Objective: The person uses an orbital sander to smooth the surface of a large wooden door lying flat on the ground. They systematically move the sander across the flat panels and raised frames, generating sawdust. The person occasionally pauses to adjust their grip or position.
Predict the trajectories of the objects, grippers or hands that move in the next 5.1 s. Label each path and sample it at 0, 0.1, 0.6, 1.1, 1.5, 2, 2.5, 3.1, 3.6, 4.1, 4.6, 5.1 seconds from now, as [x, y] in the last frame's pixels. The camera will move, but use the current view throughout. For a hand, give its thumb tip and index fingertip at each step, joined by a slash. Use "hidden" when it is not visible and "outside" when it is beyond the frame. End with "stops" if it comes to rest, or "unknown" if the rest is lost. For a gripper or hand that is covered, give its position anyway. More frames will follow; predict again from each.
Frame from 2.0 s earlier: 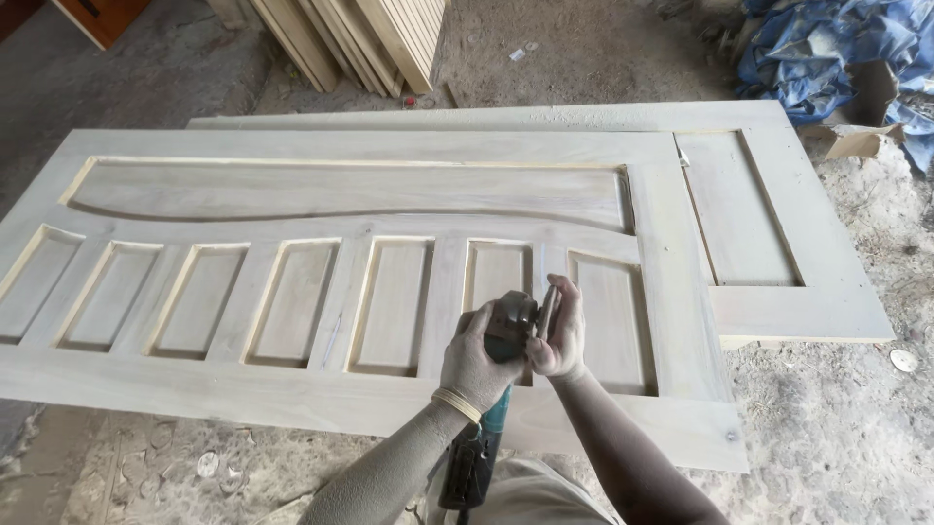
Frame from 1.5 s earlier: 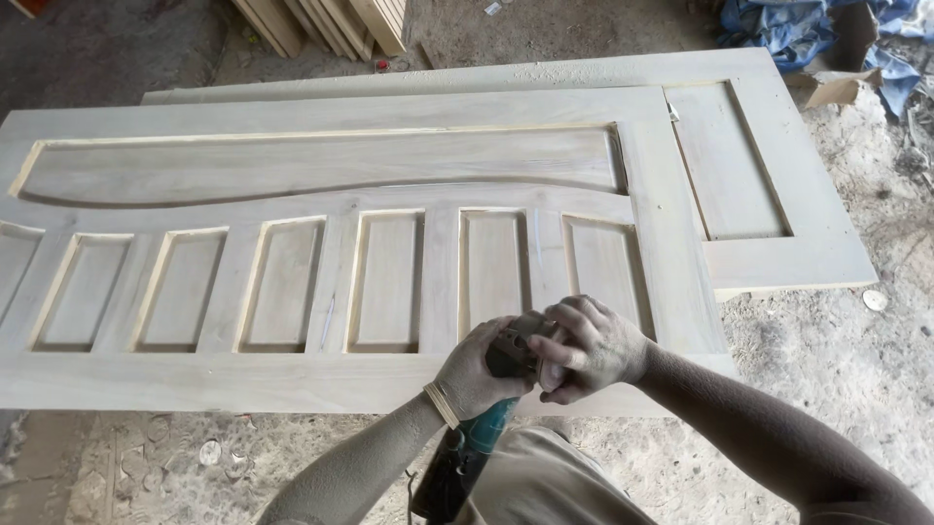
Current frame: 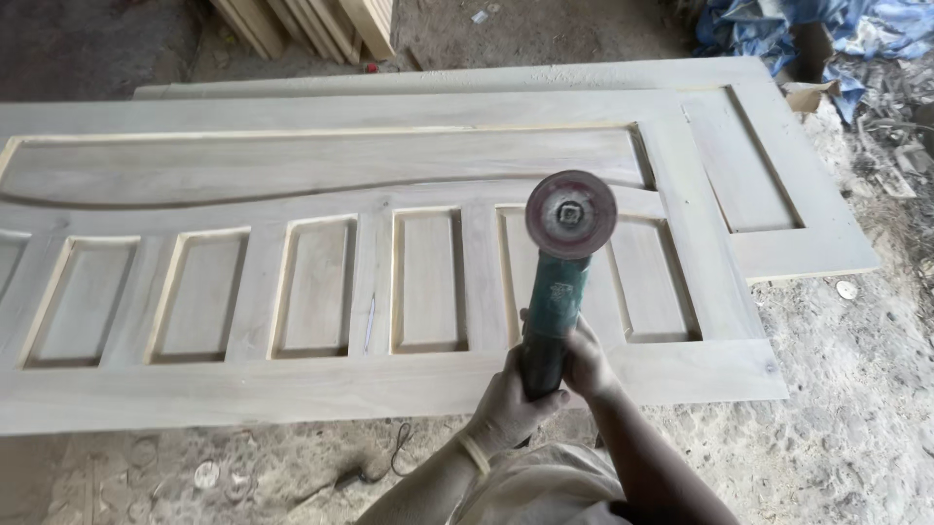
teal angle grinder with sanding disc: [556, 289] [585, 285] [715, 286] [770, 286] [741, 264] [659, 275] [645, 276] [640, 282] [645, 280] [628, 233] [619, 213] [647, 230]
left hand: [570, 398]/[536, 330] [594, 405]/[578, 362] [715, 367]/[698, 341] [770, 360]/[742, 347] [661, 347]/[621, 326] [593, 347]/[535, 328] stops
right hand: [572, 323]/[536, 303] [624, 301]/[567, 292] [728, 246]/[691, 254] [769, 256]/[747, 262] [718, 262]/[714, 246] [668, 294]/[661, 270] [652, 293]/[645, 269] [646, 296]/[642, 274] [653, 293]/[647, 270] [631, 245]/[635, 227] [619, 228]/[626, 207] [645, 244]/[656, 227]

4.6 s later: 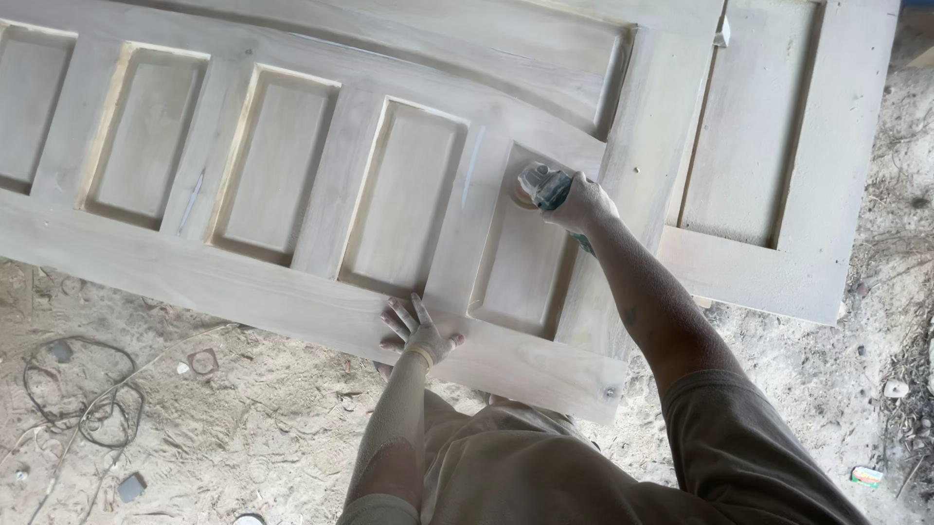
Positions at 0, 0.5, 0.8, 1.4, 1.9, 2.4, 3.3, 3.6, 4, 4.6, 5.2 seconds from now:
teal angle grinder with sanding disc: [559, 195] [580, 237] [575, 288] [556, 278] [562, 242] [569, 297] [555, 332] [550, 288] [559, 225] [591, 250] [569, 280]
left hand: [464, 343]/[418, 300] [465, 342]/[411, 298] [471, 342]/[417, 300] [475, 327]/[420, 300] [467, 318]/[417, 297] [463, 321]/[411, 301] [463, 320]/[414, 301] [466, 321]/[416, 301] stops
right hand: [544, 220]/[576, 188] [562, 259]/[597, 233] [560, 310]/[591, 285] [547, 299]/[571, 269] [550, 272]/[579, 242] [558, 321]/[584, 294] [550, 350]/[569, 313] [542, 312]/[566, 281] [546, 249]/[578, 217] [569, 267]/[606, 245] [560, 306]/[583, 278]

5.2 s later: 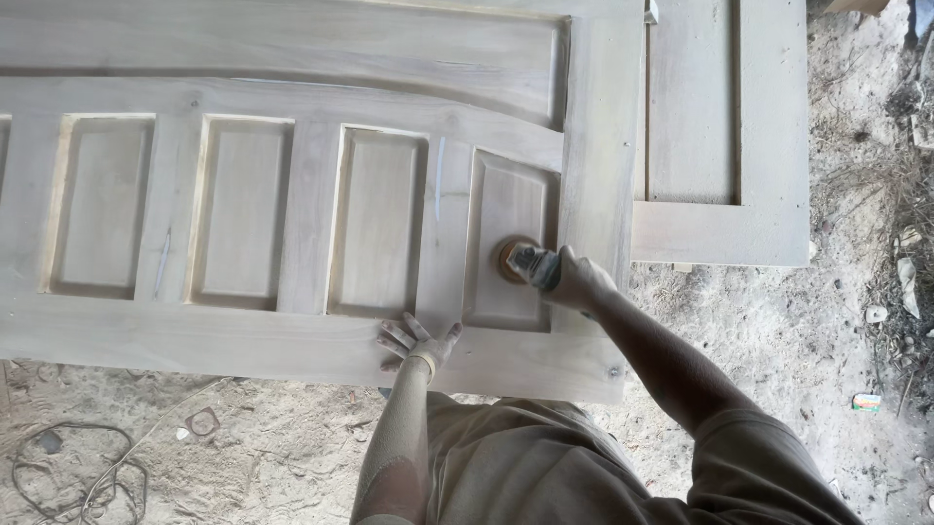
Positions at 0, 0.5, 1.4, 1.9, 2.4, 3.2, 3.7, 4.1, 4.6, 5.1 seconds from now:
teal angle grinder with sanding disc: [549, 271] [547, 208] [539, 262] [533, 307] [545, 210] [559, 312] [539, 238] [565, 234] [553, 324] [504, 329]
left hand: [463, 328]/[405, 317] [463, 328]/[406, 318] [458, 325]/[409, 319] [458, 326]/[409, 321] [458, 325]/[412, 321] [458, 326]/[408, 319] [461, 327]/[412, 322] [463, 328]/[415, 321] [460, 329]/[413, 317] [422, 333]/[402, 309]
right hand: [545, 297]/[562, 267] [535, 232]/[563, 195] [536, 288]/[555, 255] [534, 330]/[544, 294] [538, 236]/[564, 202] [556, 337]/[573, 303] [534, 262]/[557, 226] [554, 258]/[583, 227] [543, 349]/[564, 318] [491, 352]/[517, 321]

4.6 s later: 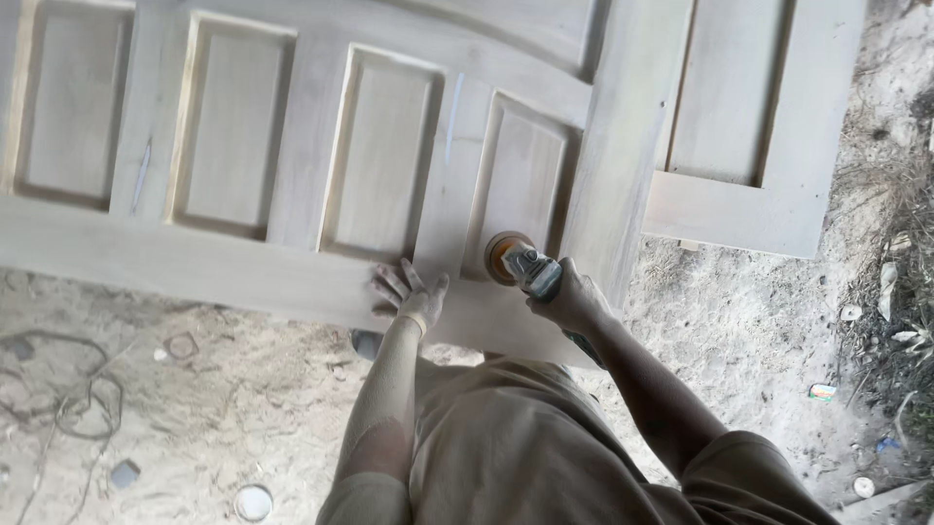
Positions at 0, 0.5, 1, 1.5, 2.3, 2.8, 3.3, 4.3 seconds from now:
teal angle grinder with sanding disc: [546, 283] [496, 282] [452, 254] [477, 121] [467, 227] [471, 227] [473, 263] [510, 129]
left hand: [448, 279]/[400, 262] [409, 279]/[390, 252] [369, 251]/[324, 223] [374, 258]/[332, 234] [378, 254]/[339, 235] [379, 254]/[342, 240] [376, 258]/[337, 241] [378, 265]/[341, 248]
right hand: [534, 306]/[557, 278] [480, 305]/[510, 276] [446, 275]/[468, 241] [455, 134]/[497, 108] [457, 252]/[485, 220] [455, 244]/[489, 220] [468, 279]/[490, 251] [494, 149]/[527, 114]

